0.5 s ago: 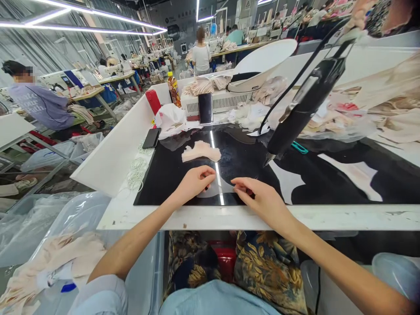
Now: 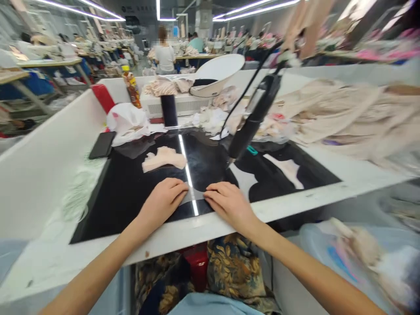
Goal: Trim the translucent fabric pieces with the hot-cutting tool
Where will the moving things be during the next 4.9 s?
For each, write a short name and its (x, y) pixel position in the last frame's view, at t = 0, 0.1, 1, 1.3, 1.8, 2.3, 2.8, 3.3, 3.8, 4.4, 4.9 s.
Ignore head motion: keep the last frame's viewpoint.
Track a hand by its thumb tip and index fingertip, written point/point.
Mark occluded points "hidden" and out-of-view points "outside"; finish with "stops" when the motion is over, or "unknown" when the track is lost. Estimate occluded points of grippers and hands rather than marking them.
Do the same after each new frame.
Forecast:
translucent pale pink fabric piece: (287, 169) (287, 169) (287, 169) (283, 163) (274, 157) (273, 158) (275, 158) (277, 157) (280, 157) (297, 150) (291, 154)
right hand: (209, 198)/(205, 196) (220, 193)/(216, 189) (288, 169)/(294, 162) (281, 168)/(286, 159) (271, 162)/(276, 153) (273, 161)/(277, 153) unknown

